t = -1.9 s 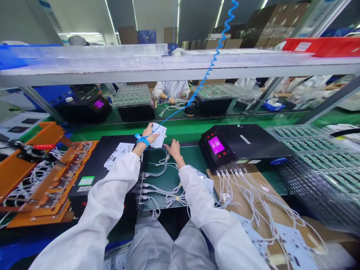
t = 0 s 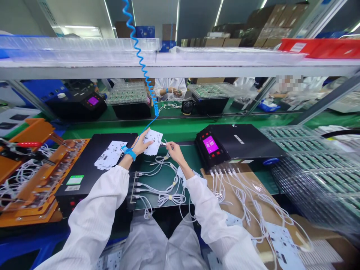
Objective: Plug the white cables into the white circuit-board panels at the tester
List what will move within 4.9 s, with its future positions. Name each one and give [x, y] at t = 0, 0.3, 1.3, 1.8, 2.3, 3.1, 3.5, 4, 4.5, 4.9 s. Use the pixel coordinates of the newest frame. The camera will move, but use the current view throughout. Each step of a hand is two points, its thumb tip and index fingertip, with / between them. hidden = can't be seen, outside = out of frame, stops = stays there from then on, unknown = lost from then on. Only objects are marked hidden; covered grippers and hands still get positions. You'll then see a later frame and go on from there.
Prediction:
white cable: [168, 153] [168, 154] [169, 152] [170, 151] [170, 151] [162, 155] stops
left hand: [153, 142]/[150, 128] [154, 143]/[150, 129] [155, 143]/[150, 128] [159, 144]/[154, 132] [157, 140]/[156, 140] [157, 147]/[158, 143] [157, 147]/[158, 144] [157, 147]/[158, 144] [155, 147]/[157, 145] [149, 153]/[149, 145]
right hand: [166, 143]/[166, 146] [166, 144]/[165, 147] [169, 143]/[168, 146] [171, 140]/[171, 142] [172, 142]/[171, 143] [162, 143]/[161, 141] [161, 143]/[160, 142] [161, 142]/[159, 142] [160, 143]/[158, 143] [160, 139]/[158, 139]

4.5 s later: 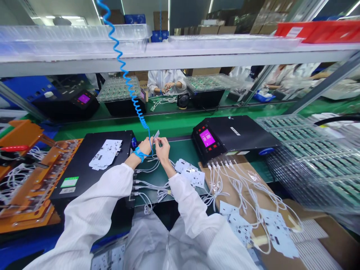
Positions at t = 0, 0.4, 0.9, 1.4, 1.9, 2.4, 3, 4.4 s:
white circuit-board panel: [155, 138] [156, 137] [143, 139] [148, 140] [153, 139] [152, 140] stops
white cable: hidden hidden hidden [154, 156] [161, 154] [160, 154] [160, 155] [162, 152]
left hand: [151, 144]/[153, 141] [145, 150]/[145, 142] [142, 143]/[142, 137] [144, 142]/[145, 135] [150, 139]/[148, 126] [150, 140]/[149, 127] [150, 143]/[150, 129] [150, 141]/[148, 138]
right hand: [156, 139]/[154, 140] [156, 136]/[154, 135] [148, 148]/[146, 147] [149, 158]/[148, 158] [161, 145]/[161, 144] [161, 145]/[161, 143] [159, 148]/[159, 146] [163, 145]/[160, 144]

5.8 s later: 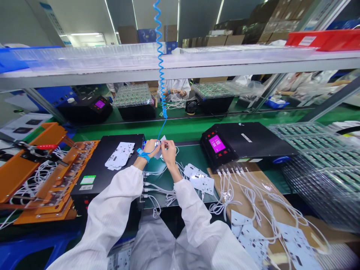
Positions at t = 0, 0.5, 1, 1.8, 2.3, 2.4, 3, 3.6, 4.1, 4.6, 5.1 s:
white circuit-board panel: [160, 146] [159, 145] [159, 146] [160, 149] stops
white circuit-board panel: [121, 154] [121, 154] [121, 154] [121, 154] [121, 154] [123, 154] [124, 156] [149, 179] [153, 183] [153, 181] [158, 180]
small stack of white circuit-board panels: [118, 158] [118, 158] [118, 158] [118, 158] [118, 158] [120, 158] [121, 162] [145, 187] [151, 192] [151, 190] [156, 188]
white cable: [168, 155] [168, 155] [174, 161] [174, 160] [172, 163] [172, 163] [175, 165] [175, 165] hidden hidden hidden
white cable: hidden hidden hidden hidden hidden hidden [186, 189] [183, 179] [182, 175] [184, 175] [185, 174]
left hand: [160, 144]/[162, 146] [160, 144]/[160, 145] [158, 144]/[157, 142] [160, 157]/[157, 151] [121, 155]/[109, 156] [125, 156]/[111, 156] [128, 161]/[117, 155] [151, 186]/[141, 172] [157, 189]/[147, 176] [158, 187]/[146, 176] [162, 184]/[150, 173]
right hand: [163, 142]/[161, 142] [160, 141]/[158, 142] [170, 154]/[169, 151] [171, 151]/[170, 153] [168, 152]/[169, 153] [168, 152]/[168, 153] [187, 192]/[188, 196] [188, 183]/[188, 184] [187, 180]/[187, 180] [185, 177]/[186, 174] [187, 174]/[185, 172]

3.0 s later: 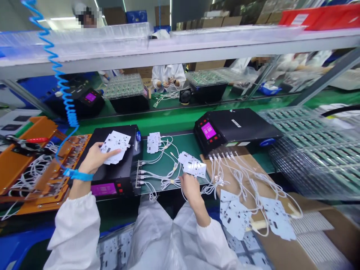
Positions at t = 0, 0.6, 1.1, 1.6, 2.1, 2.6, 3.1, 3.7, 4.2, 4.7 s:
white circuit-board panel: [116, 145] [141, 164] [146, 168] [145, 166] [151, 165] [155, 161] stops
small stack of white circuit-board panels: [114, 151] [138, 171] [144, 175] [144, 175] [149, 173] [154, 168] stops
white cable: [179, 174] [177, 166] [176, 163] [177, 162] [178, 160] [178, 164] [178, 165] [176, 165] [176, 166] [179, 164]
left hand: [121, 151]/[110, 145] [144, 171]/[135, 160] [149, 173]/[141, 163] [150, 171]/[139, 163] [155, 169]/[144, 161] [158, 166]/[145, 153] stops
right hand: [181, 177]/[182, 180] [181, 169]/[182, 169] [180, 166]/[181, 167] [179, 164]/[180, 161] [180, 160]/[178, 159] [177, 165]/[175, 161] [176, 163]/[174, 163] stops

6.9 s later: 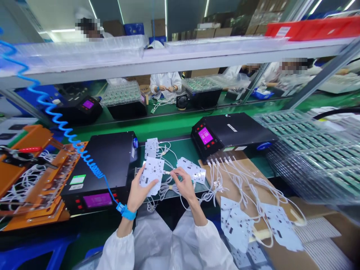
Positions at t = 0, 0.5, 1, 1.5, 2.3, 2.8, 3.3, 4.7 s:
white circuit-board panel: [152, 173] [157, 173] [153, 169] [158, 168] [159, 167] [159, 167] [168, 160] [162, 167]
small stack of white circuit-board panels: [151, 179] [156, 182] [154, 179] [154, 179] [155, 179] [156, 179] [146, 177] [129, 196]
white cable: [174, 175] [178, 173] [174, 170] [168, 174] [167, 174] [168, 174] [172, 166] [176, 173]
left hand: [156, 178]/[145, 164] [157, 176]/[159, 174] [157, 173]/[156, 171] [160, 175]/[161, 171] [161, 177]/[162, 170] [160, 176]/[162, 170] [156, 180]/[150, 172] [133, 196]/[132, 188]
right hand: [171, 172]/[169, 176] [176, 170]/[174, 172] [172, 174]/[170, 165] [161, 172]/[157, 170] [162, 172]/[158, 171] [163, 172]/[159, 171] [168, 160]/[165, 157] [160, 198]/[162, 200]

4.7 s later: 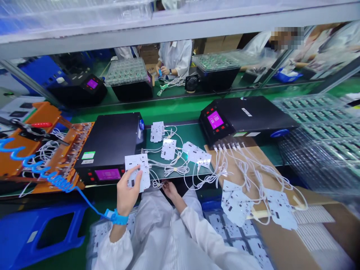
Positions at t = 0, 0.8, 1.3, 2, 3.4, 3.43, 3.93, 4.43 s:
small stack of white circuit-board panels: [137, 172] [150, 164] [147, 163] [148, 164] [149, 165] [149, 165] [147, 165] [151, 155]
white cable: [161, 184] [177, 175] [175, 168] [176, 166] [175, 168] [175, 168] [174, 168] hidden
left hand: [141, 172]/[139, 166] [151, 162]/[136, 149] [148, 161]/[137, 148] [148, 162]/[138, 148] [151, 164]/[140, 150] [151, 164]/[140, 150] [151, 164]/[138, 150] [154, 156]/[145, 148]
right hand: [165, 177]/[166, 179] [175, 174]/[172, 169] [171, 165]/[169, 167] [174, 163]/[171, 168] [171, 164]/[167, 166] stops

